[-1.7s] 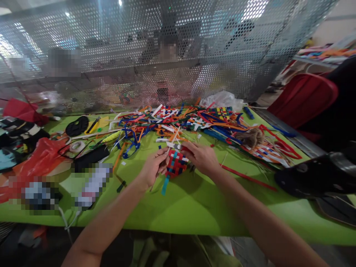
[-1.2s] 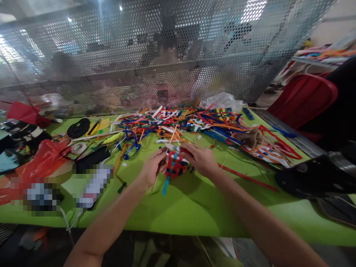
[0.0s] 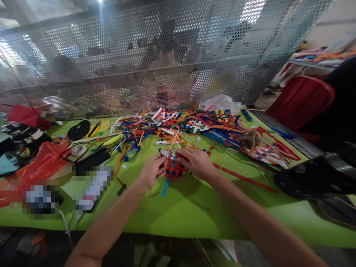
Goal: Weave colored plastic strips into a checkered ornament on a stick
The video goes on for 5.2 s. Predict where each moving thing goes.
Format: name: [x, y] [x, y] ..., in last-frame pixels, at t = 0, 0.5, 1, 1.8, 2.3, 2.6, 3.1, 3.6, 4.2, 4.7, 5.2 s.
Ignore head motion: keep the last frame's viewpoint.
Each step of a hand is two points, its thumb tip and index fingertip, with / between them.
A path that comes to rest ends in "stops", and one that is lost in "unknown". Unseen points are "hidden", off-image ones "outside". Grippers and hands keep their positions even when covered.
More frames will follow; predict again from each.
thin bamboo stick: [167, 154] [169, 156] [168, 162] [171, 148] [171, 148] [171, 148] [171, 149] [171, 148] [171, 148] [169, 143] [170, 145]
left hand: [169, 155]/[170, 155] [173, 157]/[175, 153] [173, 157]/[174, 163] [169, 153]/[169, 161] unknown
right hand: [176, 158]/[175, 153] [190, 142]/[188, 141] [192, 141]/[190, 143] [181, 151]/[181, 148] [176, 157]/[175, 154] [180, 152]/[180, 149] [187, 146]/[187, 145] [181, 151]/[180, 148] [192, 143]/[191, 142] [177, 155]/[175, 152] [177, 156]/[175, 153]

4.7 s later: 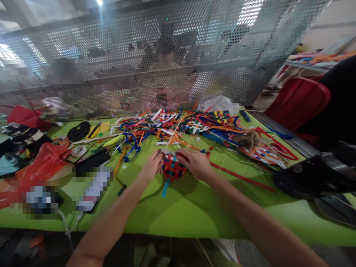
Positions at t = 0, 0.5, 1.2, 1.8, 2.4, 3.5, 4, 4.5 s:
thin bamboo stick: [169, 144] [169, 145] [172, 146] [161, 143] [154, 133] [174, 139] [173, 142] [177, 141]
dark-bladed knife: hidden hidden hidden hidden [176, 152] [179, 149] [187, 137] [183, 148]
left hand: [165, 151]/[165, 158] [166, 152]/[166, 159] [168, 153]/[167, 162] [137, 135]/[158, 137] [169, 153]/[168, 156] [168, 152]/[168, 162] [165, 154]/[165, 163] [167, 156]/[167, 164]
right hand: [177, 155]/[174, 153] [177, 156]/[175, 153] [200, 137]/[198, 135] [192, 146]/[198, 150] [172, 161]/[174, 156] [183, 149]/[181, 149] [185, 143]/[184, 143] [183, 149]/[181, 149]

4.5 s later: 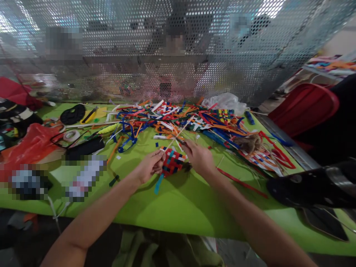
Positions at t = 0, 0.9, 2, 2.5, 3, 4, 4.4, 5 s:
thin bamboo stick: [177, 136] [177, 143] [176, 134] [176, 141] [178, 144] [179, 135] [175, 141] [173, 143]
dark-bladed knife: [182, 144] [200, 129] hidden [189, 138] [199, 132] [181, 144] [181, 144] [186, 142]
right hand: [182, 146]/[180, 145] [200, 135]/[197, 135] [177, 153]/[176, 149] [190, 142]/[188, 139] [198, 138]/[196, 134] [182, 149]/[179, 145] [184, 148]/[181, 145] [188, 144]/[186, 143]

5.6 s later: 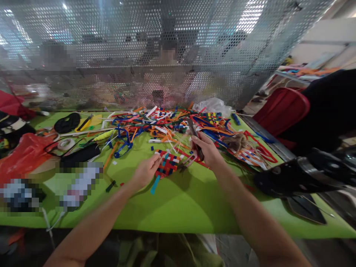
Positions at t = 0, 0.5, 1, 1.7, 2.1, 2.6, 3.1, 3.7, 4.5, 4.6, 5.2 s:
thin bamboo stick: [169, 148] [165, 152] [165, 148] [165, 148] [165, 150] [148, 185] [145, 172] [143, 183] [142, 184] [142, 184] [142, 180]
dark-bladed knife: [195, 136] [185, 135] [187, 137] [187, 136] [191, 134] [181, 143] [174, 148] hidden hidden hidden hidden
left hand: [161, 160]/[159, 166] [162, 156]/[162, 164] [157, 158]/[159, 161] [155, 158]/[157, 161] [158, 157]/[159, 163] [167, 161]/[169, 167] [158, 153]/[161, 156] [159, 153]/[163, 153] [159, 152]/[162, 151] [159, 153]/[161, 151] [159, 151]/[162, 148]
right hand: [192, 136]/[189, 133] [185, 142]/[183, 142] [186, 143]/[185, 141] [185, 143]/[184, 143] [186, 139]/[184, 137] [175, 150]/[174, 149] [173, 151]/[171, 148] [170, 156]/[170, 152] [172, 151]/[173, 148] [171, 151]/[172, 149] [170, 155]/[169, 153]

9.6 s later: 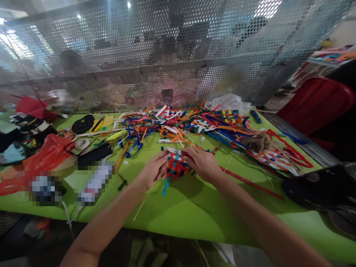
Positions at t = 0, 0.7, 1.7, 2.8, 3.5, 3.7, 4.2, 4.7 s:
right hand: [182, 156]/[181, 153] [190, 147]/[189, 145] [182, 157]/[180, 154] [183, 156]/[181, 153] [184, 156]/[182, 153] [184, 156]/[182, 153] [187, 153]/[184, 149] [188, 151]/[186, 150]

